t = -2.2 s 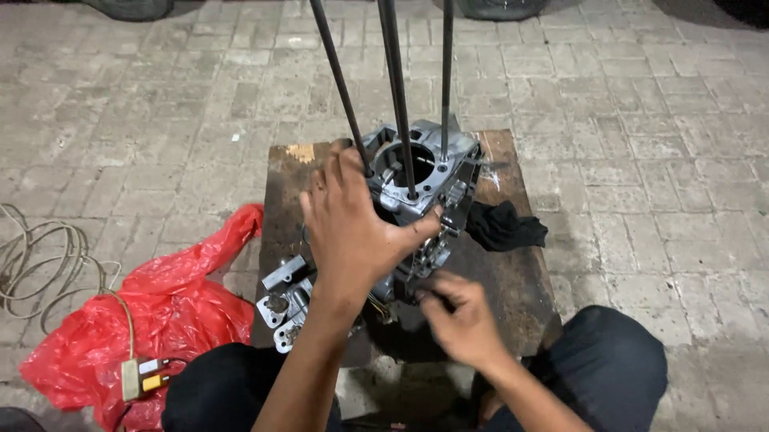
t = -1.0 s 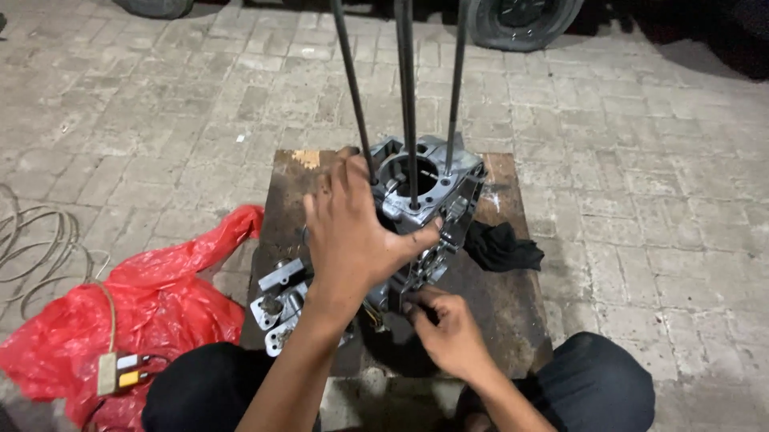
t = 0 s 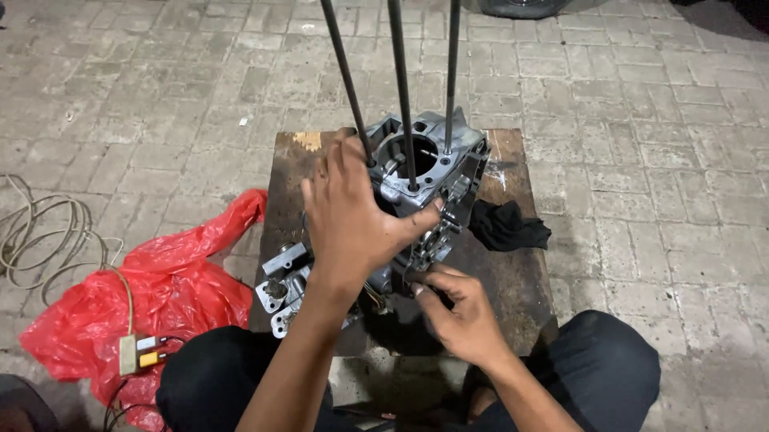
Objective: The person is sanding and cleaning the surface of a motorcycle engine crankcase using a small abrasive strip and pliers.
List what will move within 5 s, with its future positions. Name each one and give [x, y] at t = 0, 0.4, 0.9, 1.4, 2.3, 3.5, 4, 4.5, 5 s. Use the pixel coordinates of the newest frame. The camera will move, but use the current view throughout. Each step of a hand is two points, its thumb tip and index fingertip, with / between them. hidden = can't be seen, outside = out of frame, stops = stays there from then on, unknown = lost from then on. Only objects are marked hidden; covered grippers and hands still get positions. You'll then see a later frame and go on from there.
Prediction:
small dark abrasive strip: [418, 281] [416, 288] [413, 286] [413, 282] [419, 285] [479, 249] [452, 262] [455, 245] [450, 240]
right hand: [421, 295]/[406, 291] [419, 297]/[403, 290] [414, 299]/[397, 289] [415, 296]/[400, 291] [417, 297]/[404, 296] [477, 259]/[472, 252] [452, 274]/[446, 259] [446, 263]/[443, 247] [436, 251]/[437, 242]

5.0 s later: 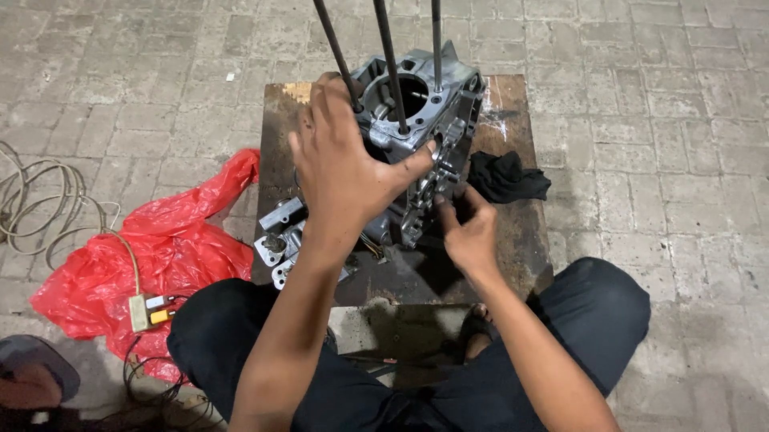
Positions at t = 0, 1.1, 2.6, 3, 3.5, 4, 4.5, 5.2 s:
small dark abrasive strip: [452, 192] [457, 190] [453, 189] [457, 193] [466, 190] [469, 187] [460, 188] [452, 198]
left hand: [438, 148]/[341, 84] [443, 155]/[345, 83] [446, 166]/[351, 88] [443, 165]/[345, 85] [437, 158]/[339, 84] [419, 143]/[335, 89] [412, 140]/[337, 94] [427, 147]/[328, 85]
right hand: [438, 204]/[439, 195] [447, 195]/[444, 195] [443, 205]/[441, 182] [444, 213]/[438, 191] [468, 201]/[464, 182] [463, 199]/[461, 184] [450, 198]/[448, 186] [450, 220]/[442, 195]

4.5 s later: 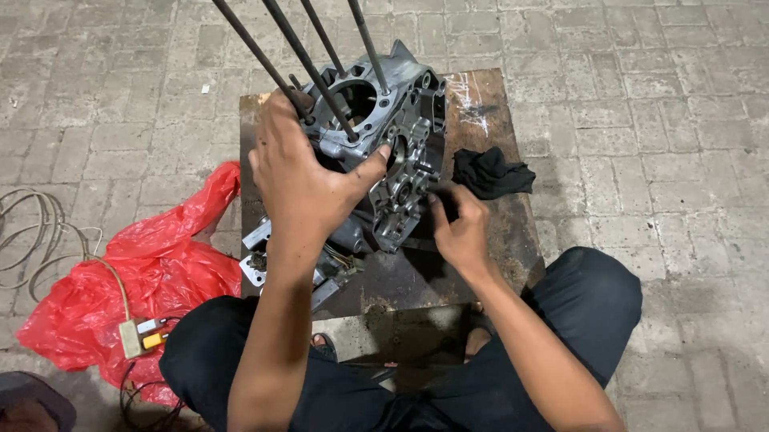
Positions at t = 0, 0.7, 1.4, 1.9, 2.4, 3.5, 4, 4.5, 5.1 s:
silver engine crankcase with long studs: [367, 149] [371, 154] [377, 162] [379, 161] [382, 161] [393, 163] [403, 169] [408, 170] [378, 158]
small dark abrasive strip: [440, 190] [433, 200] [433, 205] [444, 193] [442, 190] [441, 193] [457, 186] [456, 185] [445, 198]
left hand: [385, 148]/[304, 108] [400, 154]/[294, 98] [407, 167]/[302, 98] [412, 168]/[309, 103] [412, 169]/[308, 97] [429, 178]/[323, 106] [438, 180]/[340, 123] [457, 188]/[342, 124] [406, 158]/[293, 104]
right hand: [431, 201]/[428, 189] [433, 222]/[422, 198] [429, 217]/[421, 211] [439, 204]/[435, 202] [432, 196]/[432, 195] [430, 202]/[434, 198] [453, 192]/[453, 190] [446, 199]/[457, 185] [435, 221]/[433, 211]

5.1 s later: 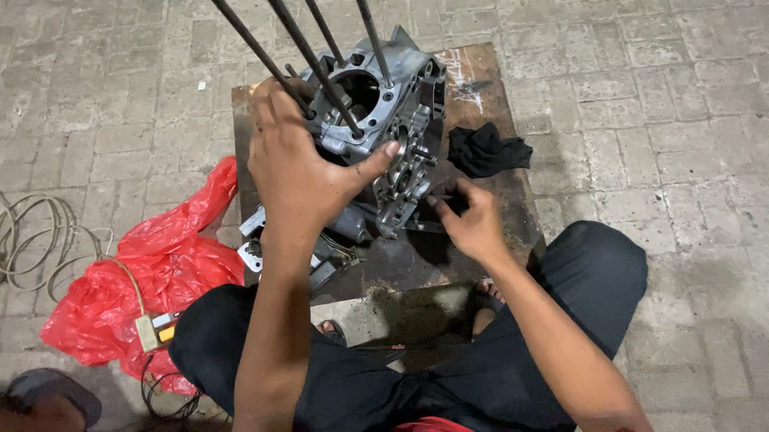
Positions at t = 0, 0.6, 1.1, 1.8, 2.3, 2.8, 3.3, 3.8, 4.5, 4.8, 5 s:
silver engine crankcase with long studs: [370, 142] [358, 134] [356, 135] [356, 134] [378, 148] [377, 146] [376, 153] [367, 150] [368, 145] stops
small dark abrasive strip: [443, 181] [434, 201] [412, 211] [424, 200] [436, 194] [432, 184] [439, 189] [438, 196] [440, 173] [447, 181] [442, 183]
left hand: [398, 140]/[282, 92] [381, 131]/[272, 91] [384, 130]/[273, 95] [382, 130]/[269, 93] [412, 146]/[298, 92] [414, 146]/[302, 95] [408, 152]/[299, 91] [396, 145]/[298, 95] [397, 143]/[297, 95] [399, 146]/[293, 95] [396, 139]/[290, 93]
right hand: [434, 204]/[431, 194] [425, 210]/[425, 216] [411, 219]/[404, 212] [425, 215]/[416, 198] [439, 203]/[434, 191] [434, 208]/[422, 189] [448, 211]/[429, 189] [449, 219]/[428, 194] [444, 193]/[437, 175] [457, 197]/[442, 175] [455, 198]/[441, 187]

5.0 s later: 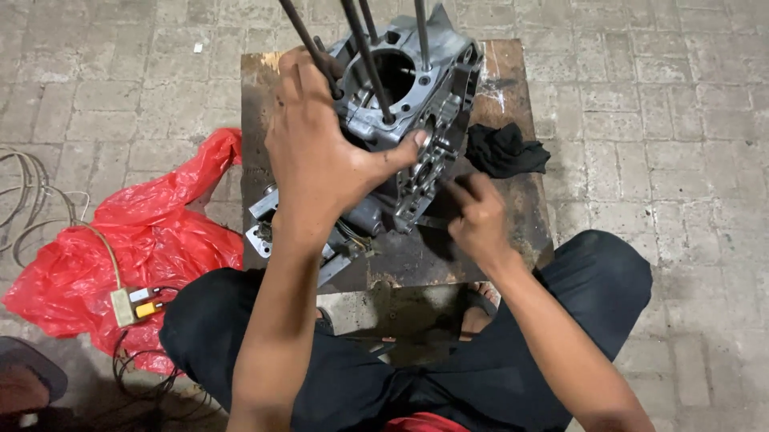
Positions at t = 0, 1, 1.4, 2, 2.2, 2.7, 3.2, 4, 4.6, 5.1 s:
silver engine crankcase with long studs: [393, 130] [403, 142] [412, 146] [401, 141] [399, 137] [400, 137] [394, 140] [413, 148] [399, 133] [406, 139]
small dark abrasive strip: [452, 180] [451, 186] [436, 189] [450, 189] [439, 203] [427, 206] [423, 219] [427, 220] [436, 210] [437, 205]
left hand: [425, 130]/[316, 66] [435, 149]/[334, 65] [450, 160]/[345, 64] [432, 149]/[322, 62] [429, 143]/[321, 59] [434, 143]/[328, 58] [427, 144]/[321, 64] [450, 160]/[343, 68] [444, 139]/[306, 74] [452, 140]/[321, 78]
right hand: [464, 196]/[451, 184] [447, 199]/[440, 183] [435, 210]/[429, 191] [444, 205]/[438, 191] [439, 221]/[427, 198] [441, 226]/[422, 201] [424, 232]/[415, 219] [428, 231]/[421, 225] [438, 216]/[432, 214] [434, 206]/[428, 208]

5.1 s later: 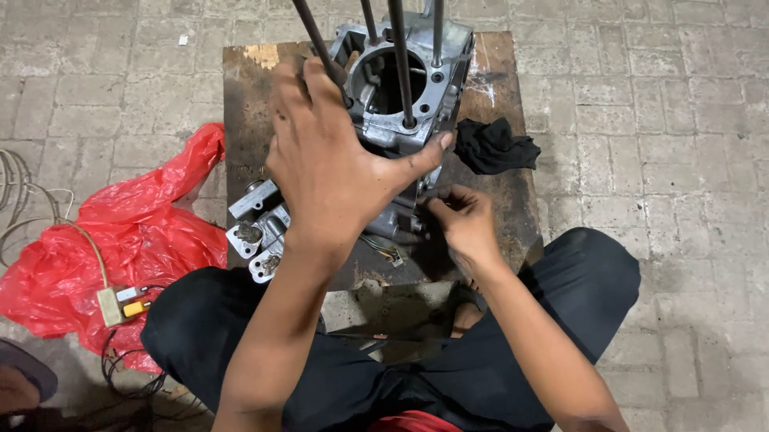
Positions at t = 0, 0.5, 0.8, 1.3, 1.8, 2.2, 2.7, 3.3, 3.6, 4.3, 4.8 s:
silver engine crankcase with long studs: [400, 132] [403, 133] [401, 130] [400, 132] [391, 129] [390, 127] [387, 123] [392, 125] [393, 127] [377, 128] [367, 120]
small dark abrasive strip: [434, 199] [435, 197] [436, 198] [434, 203] [433, 199] [425, 199] [427, 197] [427, 192] [425, 193] [448, 174] [434, 175]
left hand: [449, 134]/[310, 67] [453, 143]/[321, 67] [444, 142]/[314, 60] [442, 141]/[314, 62] [430, 136]/[299, 60] [431, 130]/[299, 56] [429, 125]/[296, 53] [434, 129]/[306, 51] [433, 133]/[308, 54] [410, 145]/[299, 58] [378, 124]/[297, 67]
right hand: [430, 201]/[425, 203] [428, 202]/[430, 208] [427, 206]/[435, 213] [426, 213]/[432, 210] [431, 213]/[429, 205] [422, 207]/[426, 207] [424, 206]/[430, 205] [418, 204]/[424, 205] [416, 203]/[431, 210] [445, 185]/[443, 180] [416, 189]/[420, 190]

